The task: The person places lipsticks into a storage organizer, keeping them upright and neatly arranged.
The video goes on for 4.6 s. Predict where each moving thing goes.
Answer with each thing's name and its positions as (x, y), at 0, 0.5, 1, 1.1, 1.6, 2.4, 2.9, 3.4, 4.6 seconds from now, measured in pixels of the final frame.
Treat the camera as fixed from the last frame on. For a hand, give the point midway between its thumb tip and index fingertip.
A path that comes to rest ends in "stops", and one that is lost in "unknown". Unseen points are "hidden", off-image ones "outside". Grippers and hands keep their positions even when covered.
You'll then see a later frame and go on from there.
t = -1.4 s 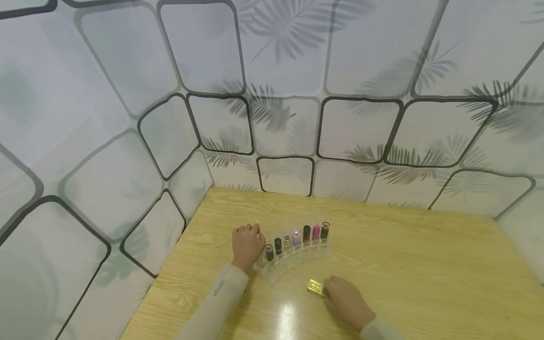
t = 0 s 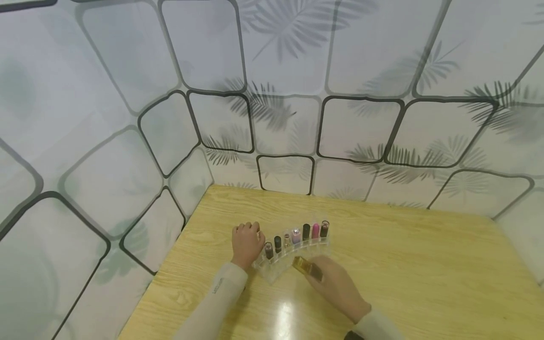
square gold lipstick: (307, 267) (291, 256) (271, 253) (269, 252) (265, 252) stops
right hand: (307, 270) (290, 258) (270, 255) (268, 255) (263, 256) stops

